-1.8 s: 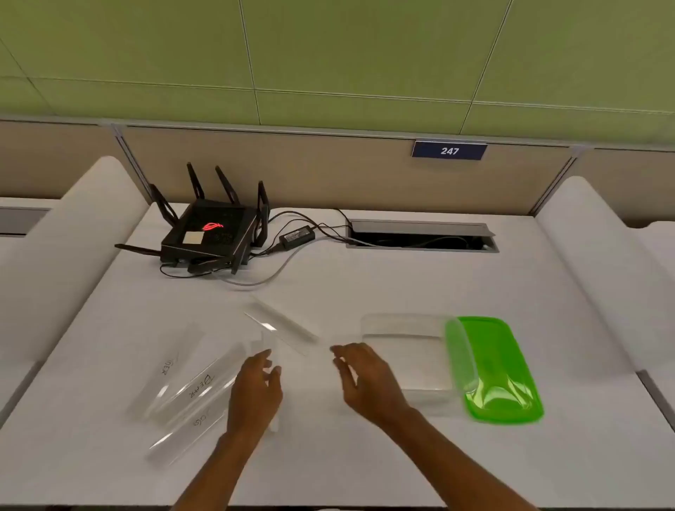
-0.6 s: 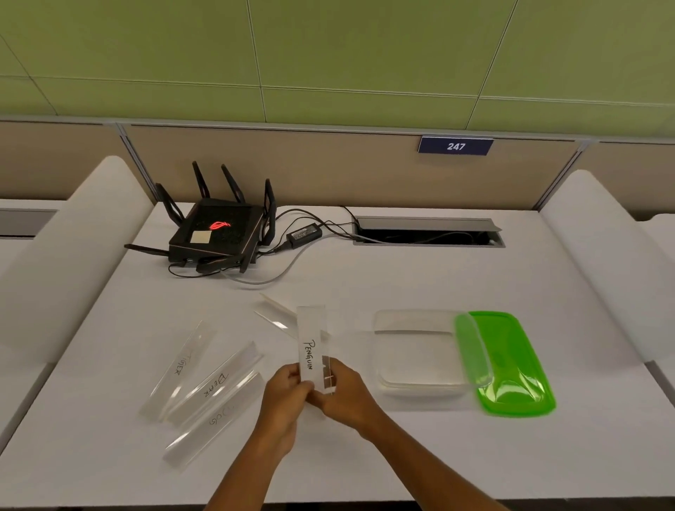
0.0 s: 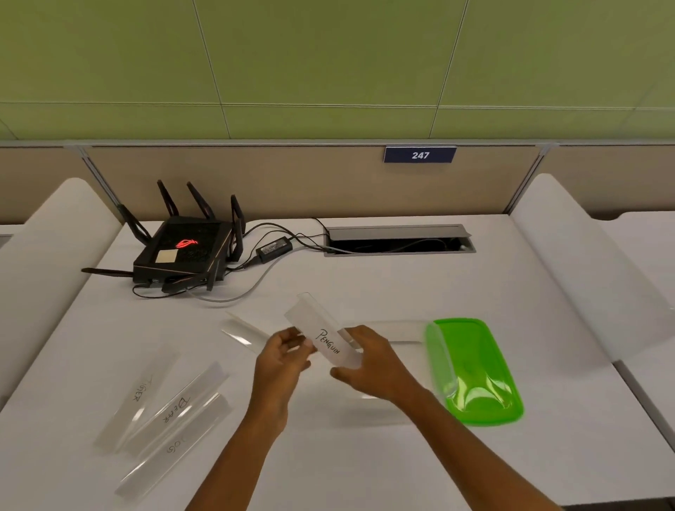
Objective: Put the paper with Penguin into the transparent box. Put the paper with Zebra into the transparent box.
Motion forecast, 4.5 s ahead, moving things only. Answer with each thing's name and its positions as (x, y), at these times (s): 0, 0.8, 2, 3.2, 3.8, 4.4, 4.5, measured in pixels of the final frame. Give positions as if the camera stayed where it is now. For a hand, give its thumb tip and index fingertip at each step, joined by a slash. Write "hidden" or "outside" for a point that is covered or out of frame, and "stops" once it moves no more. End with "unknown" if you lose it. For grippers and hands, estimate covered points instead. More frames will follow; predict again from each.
Penguin paper label: (324, 333) (378, 351) (372, 359) (383, 359) stops
Zebra paper label: (253, 334) (253, 334) (253, 334) (261, 334) (278, 309) (347, 317) (361, 327)
left hand: (309, 339)/(302, 329) (363, 352)/(347, 340) (347, 341)/(350, 344) (261, 335)/(260, 335) (281, 323)/(273, 315) (345, 326)/(338, 311) (339, 322)/(327, 306)
right hand: (333, 369)/(339, 329) (408, 357)/(395, 335) (379, 348)/(380, 337) (275, 354)/(281, 339) (288, 338)/(297, 301) (366, 348)/(361, 308) (384, 353)/(379, 314)

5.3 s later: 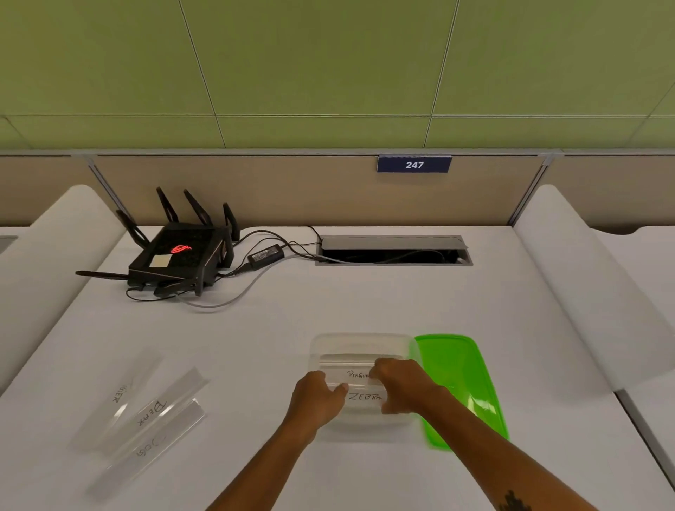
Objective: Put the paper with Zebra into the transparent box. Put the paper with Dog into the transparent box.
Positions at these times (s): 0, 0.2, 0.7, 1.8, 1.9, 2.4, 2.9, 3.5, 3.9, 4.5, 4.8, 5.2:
Dog paper label: (148, 448) (148, 448) (148, 448) (148, 448) (148, 448) (180, 422) (213, 414) (284, 347) (345, 351) (358, 370) stops
left hand: (345, 381)/(328, 376) (352, 383)/(335, 389) (350, 388)/(335, 385) (203, 380)/(202, 374) (179, 400)/(177, 386) (162, 426)/(166, 425) (188, 386)/(183, 384) (252, 344)/(246, 332) (306, 353)/(305, 336) (335, 376)/(329, 368) stops
right hand: (383, 404)/(377, 382) (378, 401)/(380, 387) (375, 400)/(381, 382) (238, 383)/(241, 365) (210, 408)/(214, 380) (186, 428)/(201, 402) (181, 421)/(216, 387) (264, 376)/(276, 338) (353, 372)/(348, 339) (372, 376)/(362, 350) (371, 379)/(361, 352) (366, 376)/(359, 347)

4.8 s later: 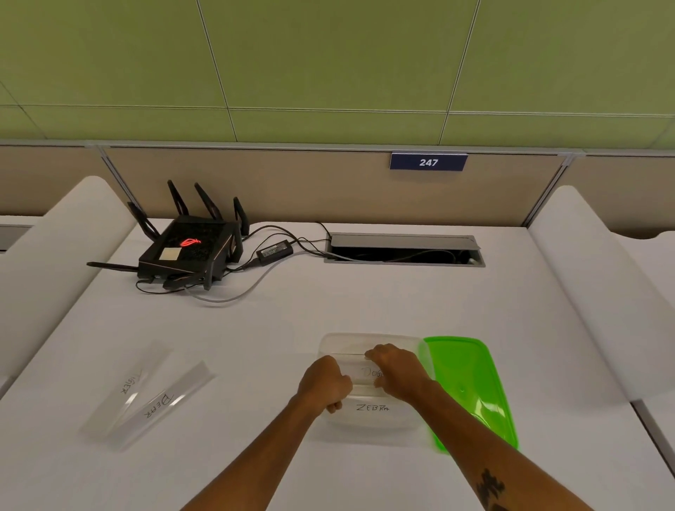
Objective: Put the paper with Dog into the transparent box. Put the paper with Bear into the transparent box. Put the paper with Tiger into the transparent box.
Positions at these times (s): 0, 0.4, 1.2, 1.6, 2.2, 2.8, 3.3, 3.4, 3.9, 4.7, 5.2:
Dog paper label: (365, 372) (362, 371) (348, 372) stops
Bear paper label: (160, 405) (160, 405) (160, 405) (162, 395) (182, 376) (271, 346) (358, 363) (362, 371) (367, 395) (364, 404) (375, 406)
left hand: (344, 379)/(335, 371) (343, 374)/(335, 371) (183, 379)/(180, 363) (164, 392)/(169, 388) (183, 356)/(182, 352) (258, 343)/(256, 329) (314, 353)/(314, 336) (326, 363)/(324, 345) (336, 387)/(336, 390) (337, 396)/(336, 389) (273, 346)/(273, 334)
right hand: (379, 381)/(369, 353) (374, 377)/(367, 347) (224, 379)/(229, 362) (185, 414)/(199, 388) (178, 390)/(210, 362) (249, 358)/(268, 328) (360, 382)/(359, 342) (370, 391)/(365, 353) (378, 411)/(368, 375) (372, 411)/(367, 381) (305, 339)/(308, 328)

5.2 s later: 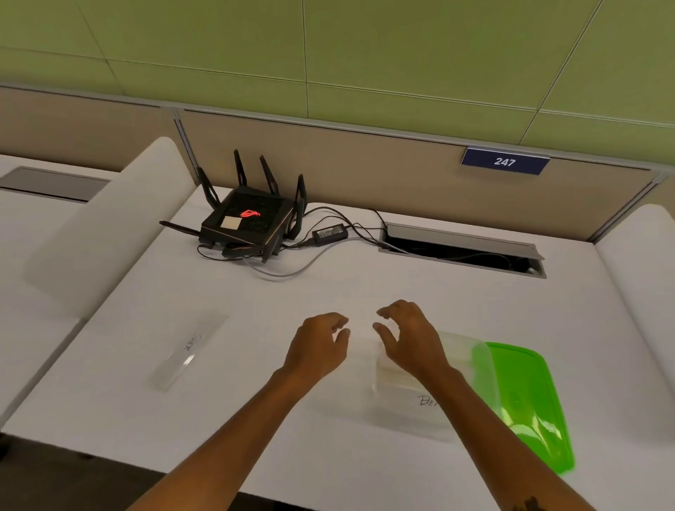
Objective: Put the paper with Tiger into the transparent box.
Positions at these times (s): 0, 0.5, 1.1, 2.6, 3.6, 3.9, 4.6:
Tiger paper label: (189, 349) (189, 349) (197, 337) (378, 313) (423, 364) stops
left hand: (344, 328)/(342, 316) (214, 335)/(208, 318) (186, 333)/(189, 327) (372, 322)/(371, 309) (404, 353)/(389, 336) (407, 360)/(395, 357) (410, 369)/(396, 343)
right hand: (374, 326)/(376, 315) (248, 358)/(249, 334) (189, 369)/(204, 337) (385, 344)/(387, 305) (441, 376)/(430, 345) (442, 378)/(430, 347) (445, 380)/(434, 346)

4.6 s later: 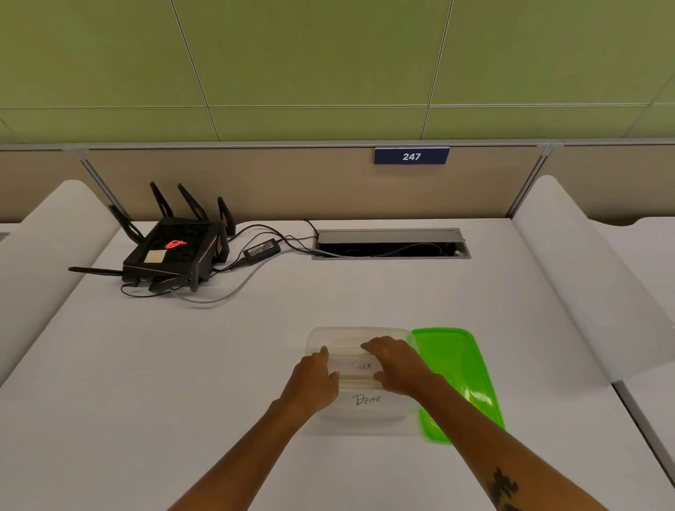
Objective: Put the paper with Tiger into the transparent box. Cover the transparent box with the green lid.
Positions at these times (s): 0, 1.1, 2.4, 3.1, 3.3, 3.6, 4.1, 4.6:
green plastic lid: (456, 382) (456, 381) (388, 333) (366, 369) stops
left hand: (335, 370)/(322, 347) (371, 430)/(373, 393) (326, 338)/(325, 320) (308, 364)/(306, 349) (307, 368)/(306, 356) (308, 359)/(307, 348) (310, 333)/(318, 342) (310, 330)/(311, 351)
right hand: (376, 374)/(363, 342) (449, 449)/(452, 446) (450, 305)/(448, 303) (401, 351)/(416, 345) (398, 351)/(413, 344) (406, 344)/(412, 340) (412, 327)/(407, 333) (411, 330)/(408, 336)

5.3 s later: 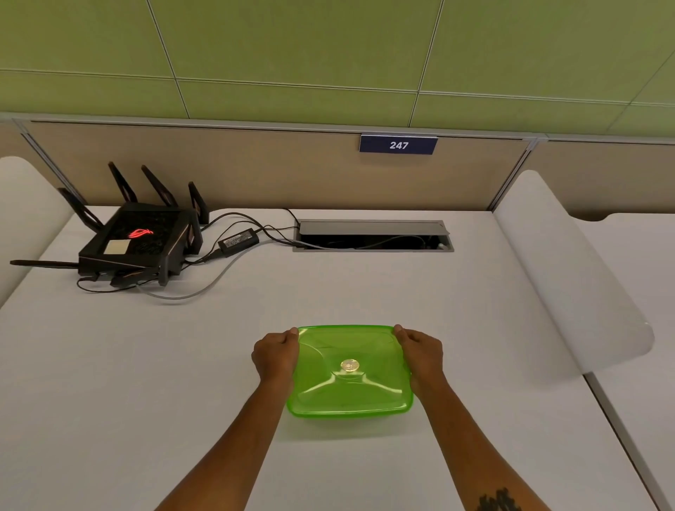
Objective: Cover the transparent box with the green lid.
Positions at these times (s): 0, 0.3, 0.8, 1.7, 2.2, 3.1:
transparent plastic box: (349, 384) (349, 384) (347, 384) (348, 386) (345, 349) (341, 275)
green plastic lid: (349, 369) (349, 370) (349, 371) (348, 371) (345, 335) (341, 261)
left hand: (293, 329)/(294, 339) (293, 329)/(294, 341) (294, 370)/(290, 374) (296, 401)/(289, 398) (295, 362)/(288, 351) (301, 280)/(293, 278)
right hand: (395, 329)/(394, 333) (395, 328)/(393, 333) (402, 374)/(402, 381) (399, 400)/(409, 405) (393, 366)/(404, 368) (381, 280)/(387, 285)

